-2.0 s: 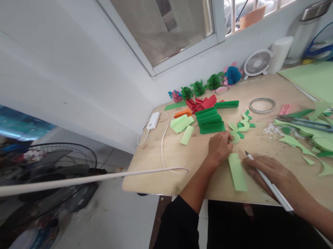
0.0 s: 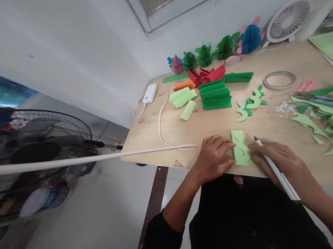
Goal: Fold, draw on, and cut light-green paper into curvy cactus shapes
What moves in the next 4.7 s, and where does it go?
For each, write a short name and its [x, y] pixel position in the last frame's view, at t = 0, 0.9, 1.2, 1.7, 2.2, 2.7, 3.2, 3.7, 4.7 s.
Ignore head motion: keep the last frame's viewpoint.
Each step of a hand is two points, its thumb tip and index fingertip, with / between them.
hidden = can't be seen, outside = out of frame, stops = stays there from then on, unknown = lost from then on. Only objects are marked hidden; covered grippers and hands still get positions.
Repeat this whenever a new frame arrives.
white marker pen: [277, 170] [268, 173] [265, 172] [263, 170] [275, 172] [282, 177] [264, 161] [261, 162] [265, 158]
left hand: [236, 162]/[236, 147] [236, 159]/[235, 151] [235, 159]/[235, 152] [235, 158]/[235, 152] [238, 144]/[244, 137] [233, 146]/[234, 138] [229, 150]/[222, 147] [228, 148]/[228, 148] [234, 153]/[233, 156]
right hand: [256, 157]/[249, 149] [253, 162]/[245, 153] [250, 161]/[244, 153] [250, 160]/[243, 152] [259, 160]/[253, 150] [263, 162]/[258, 153] [249, 151]/[244, 145] [246, 151]/[241, 145] [249, 148]/[244, 142]

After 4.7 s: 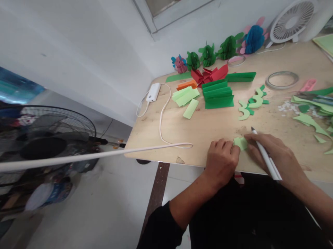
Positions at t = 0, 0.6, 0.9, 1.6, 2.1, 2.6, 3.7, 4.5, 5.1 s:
white marker pen: [266, 155] [268, 173] [268, 171] [271, 170] [286, 164] [281, 151] [271, 174] [276, 175] [275, 180]
folded light-green paper strip: [238, 145] [228, 146] [228, 146] [232, 148] [235, 141] [245, 153] [240, 148] stops
curvy light-green paper template: [238, 144] [229, 144] [229, 144] [231, 146] hidden hidden [236, 150] [236, 151] [239, 151]
left hand: [235, 151]/[234, 154] [227, 153]/[229, 154] [226, 154]/[232, 151] [224, 143]/[228, 142] [241, 143]/[232, 141] [246, 148]/[237, 141] [238, 156]/[237, 145] [233, 156]/[236, 147] [243, 165]/[243, 151]
right hand: [249, 146]/[245, 140] [250, 160]/[242, 153] [252, 159]/[246, 152] [255, 160]/[248, 152] [260, 151]/[257, 142] [245, 138]/[247, 132] [254, 160]/[248, 151] [258, 163]/[253, 155] [256, 167]/[250, 158]

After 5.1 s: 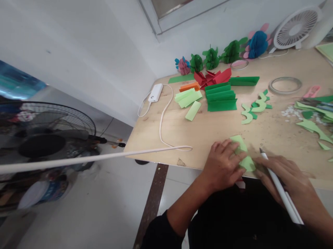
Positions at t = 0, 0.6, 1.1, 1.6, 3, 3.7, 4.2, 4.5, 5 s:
white marker pen: [279, 186] [278, 186] [277, 187] [276, 187] [259, 166] [259, 165] [254, 163] [250, 156] [246, 151]
left hand: [246, 170]/[246, 155] [247, 169]/[246, 156] [247, 167]/[245, 156] [247, 167]/[245, 156] [240, 164]/[238, 156] stops
right hand: [259, 172]/[253, 162] [260, 172]/[253, 162] [260, 172]/[251, 162] [259, 172]/[253, 163] [247, 155]/[237, 146] [248, 156]/[238, 148] [243, 154]/[235, 146] [241, 148]/[233, 139] [237, 143]/[231, 137]

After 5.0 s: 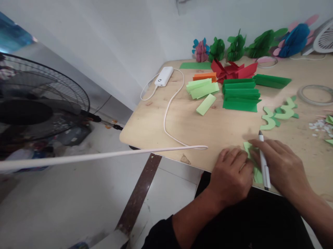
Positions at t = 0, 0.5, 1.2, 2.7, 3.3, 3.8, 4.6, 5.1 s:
right hand: [254, 150]/[248, 143] [253, 151]/[248, 144] [252, 149]/[247, 143] [252, 150]/[247, 143] [252, 149]/[247, 144] [251, 149]/[245, 142] [250, 149]/[243, 142] [250, 150]/[242, 141]

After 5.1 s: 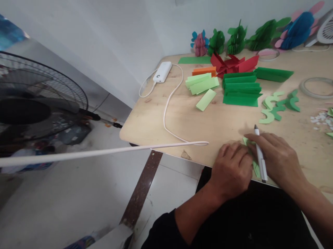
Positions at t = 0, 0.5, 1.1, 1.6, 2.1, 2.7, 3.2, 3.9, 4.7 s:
white marker pen: [260, 154] [260, 154] [260, 154] [260, 154] [260, 154] [260, 154] [260, 154] [266, 156] [292, 186]
left hand: [252, 165]/[250, 159] [252, 165]/[250, 158] [251, 165]/[250, 157] [251, 165]/[249, 159] [252, 162]/[249, 158] [251, 160]/[248, 155] [250, 160]/[247, 157] [247, 159]/[245, 156] [247, 160]/[245, 155]
right hand: [251, 145]/[243, 136] [251, 144]/[244, 137] [251, 145]/[242, 136] [251, 145]/[243, 136] [251, 145]/[243, 137] [250, 145]/[242, 135] [251, 145]/[243, 135] [255, 146]/[247, 139] [273, 168]/[264, 162]

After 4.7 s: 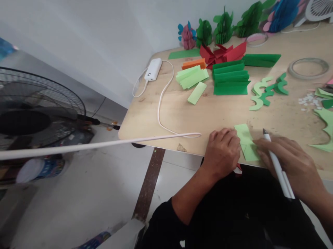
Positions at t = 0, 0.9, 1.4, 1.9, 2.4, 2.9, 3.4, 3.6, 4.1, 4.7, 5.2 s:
white marker pen: [277, 165] [272, 167] [270, 166] [270, 168] [270, 168] [282, 160] [288, 166] [278, 163] [268, 164] stops
left hand: [238, 146]/[237, 142] [241, 148]/[238, 141] [241, 148]/[238, 141] [245, 152]/[238, 141] [245, 152]/[241, 143] [244, 152]/[241, 145] [244, 152]/[241, 144] [244, 152]/[241, 144] [244, 153]/[240, 144] [242, 152]/[238, 143] [245, 151]/[239, 139]
right hand: [261, 151]/[252, 145] [255, 154]/[249, 149] [255, 154]/[247, 149] [255, 154]/[247, 149] [254, 155]/[248, 149] [261, 147]/[253, 140] [268, 149]/[259, 140] [262, 149]/[252, 140] [255, 153]/[245, 141] stops

